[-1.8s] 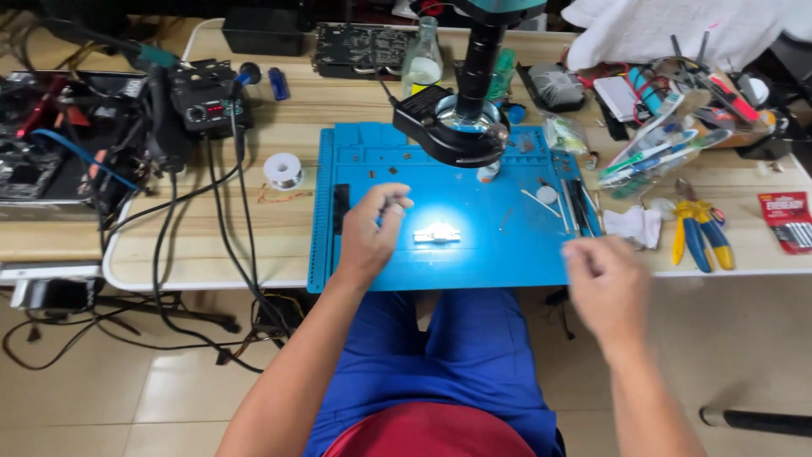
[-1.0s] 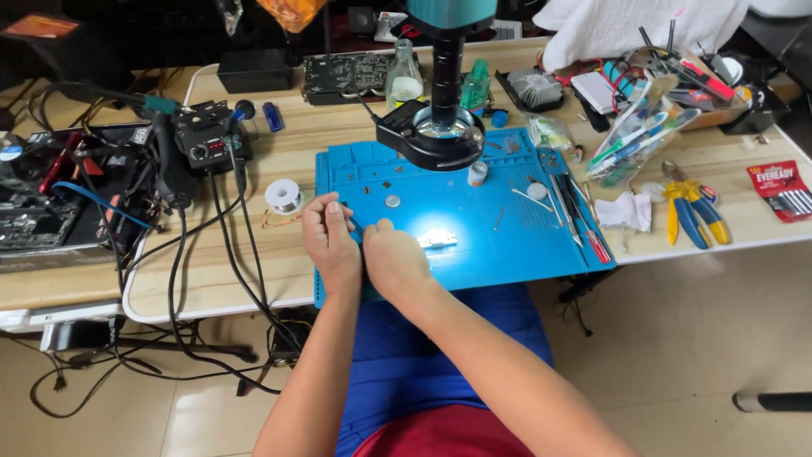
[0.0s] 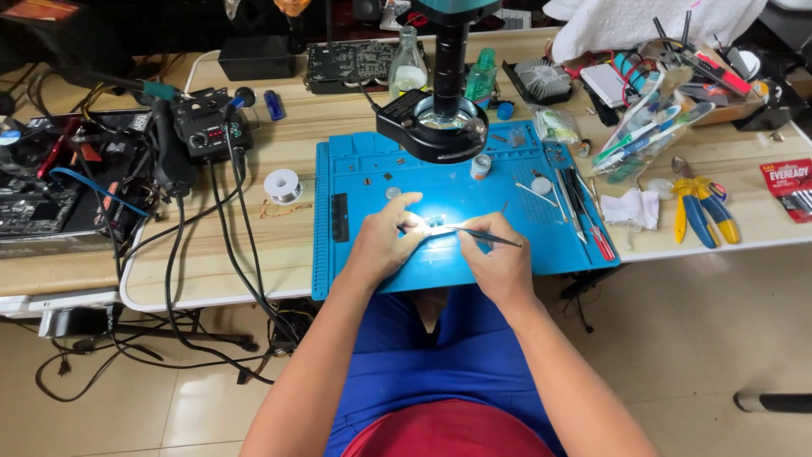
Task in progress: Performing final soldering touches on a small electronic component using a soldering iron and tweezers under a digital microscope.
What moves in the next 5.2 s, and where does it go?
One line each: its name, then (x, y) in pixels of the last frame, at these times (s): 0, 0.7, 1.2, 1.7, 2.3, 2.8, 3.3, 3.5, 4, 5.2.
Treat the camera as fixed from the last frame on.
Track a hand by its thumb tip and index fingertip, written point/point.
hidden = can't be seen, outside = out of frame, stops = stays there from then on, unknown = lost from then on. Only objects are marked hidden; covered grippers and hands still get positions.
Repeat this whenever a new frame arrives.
black tweezers: (488, 237) (460, 242) (464, 244) (468, 239) (478, 237) (463, 239) (494, 225) (492, 225) (489, 231) (472, 241)
left hand: (423, 234)/(421, 197) (428, 238)/(431, 217) (428, 238)/(432, 223) (424, 234)/(428, 217) (419, 222)/(423, 206) (425, 232)/(431, 215) (422, 239)/(430, 219) (420, 240)/(433, 224) (429, 247)/(423, 230) (420, 234)/(421, 219)
right hand: (463, 235)/(466, 231) (448, 239)/(451, 239) (448, 239)/(454, 241) (449, 235)/(457, 234) (450, 232)/(458, 227) (447, 235)/(454, 232) (469, 226)/(473, 223) (467, 224)/(473, 222) (462, 231)/(467, 226) (452, 236)/(456, 238)

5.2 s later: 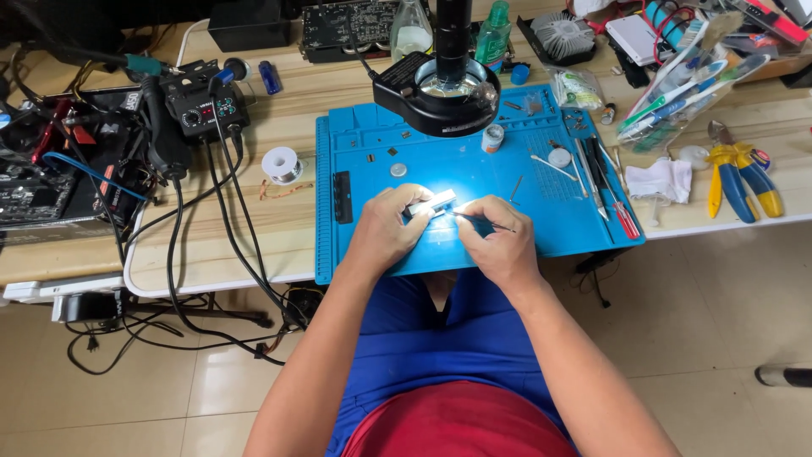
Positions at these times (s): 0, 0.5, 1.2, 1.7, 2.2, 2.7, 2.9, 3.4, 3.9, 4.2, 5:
black tweezers: (482, 222) (485, 212) (489, 204) (493, 201) (490, 195) (489, 194) (488, 194) (487, 194) (470, 217) stops
right hand: (461, 217)/(465, 219) (462, 214)/(466, 212) (473, 213)/(472, 212) (480, 211)/(478, 210) (476, 206)/(476, 206) (477, 205)/(475, 207) (478, 206)/(475, 207) (478, 205)/(475, 206) (464, 217)/(467, 221) stops

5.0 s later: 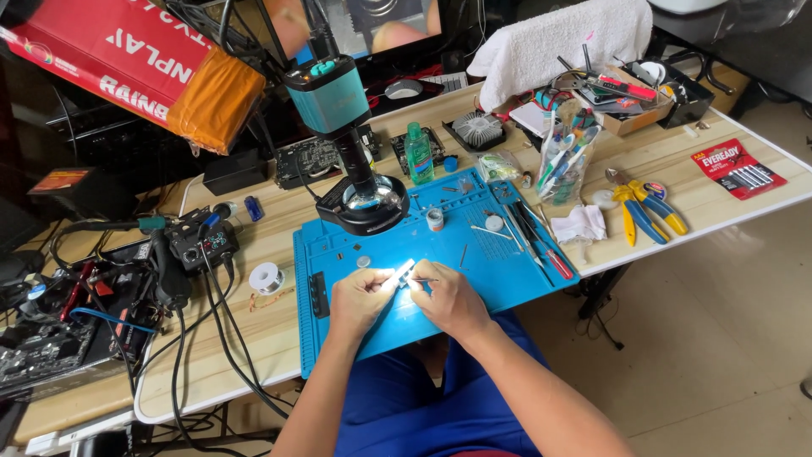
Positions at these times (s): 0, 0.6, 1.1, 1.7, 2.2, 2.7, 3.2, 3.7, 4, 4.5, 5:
black tweezers: (424, 281) (435, 267) (434, 263) (426, 273) (423, 271) (422, 272) (422, 274) (431, 266) stops
right hand: (417, 281)/(422, 288) (429, 276)/(428, 275) (430, 275)/(427, 275) (419, 281)/(421, 284) (416, 279)/(419, 280) (419, 276)/(419, 281) (417, 278)/(418, 282) (419, 275)/(419, 270) stops

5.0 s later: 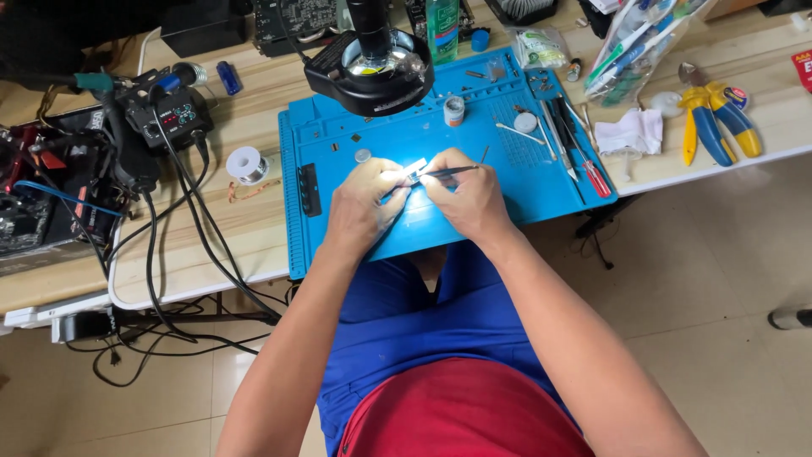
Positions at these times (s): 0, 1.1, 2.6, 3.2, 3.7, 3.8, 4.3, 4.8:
black tweezers: (449, 171) (452, 175) (449, 179) (448, 179) (453, 176) (453, 176) (454, 175) (473, 168)
right hand: (432, 180)/(431, 175) (433, 181)/(436, 181) (437, 189)/(441, 189) (438, 189)/(443, 190) (438, 185)/(440, 187) (438, 185)/(440, 187) (439, 187)/(442, 186) (437, 168)/(445, 168)

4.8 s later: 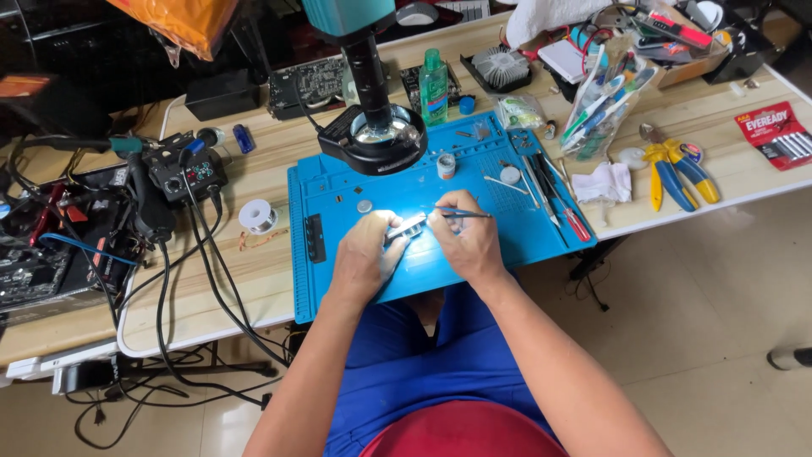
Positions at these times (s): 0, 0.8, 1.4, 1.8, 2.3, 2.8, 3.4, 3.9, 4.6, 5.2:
black tweezers: (463, 213) (460, 222) (459, 222) (460, 210) (453, 207) (449, 202) (439, 207) (433, 212) stops
right hand: (432, 214)/(439, 214) (431, 214)/(426, 197) (426, 217)/(422, 203) (439, 206)/(433, 199) (436, 214)/(438, 215) (432, 209)/(432, 209) (430, 213)/(429, 213) (427, 216)/(427, 216) stops

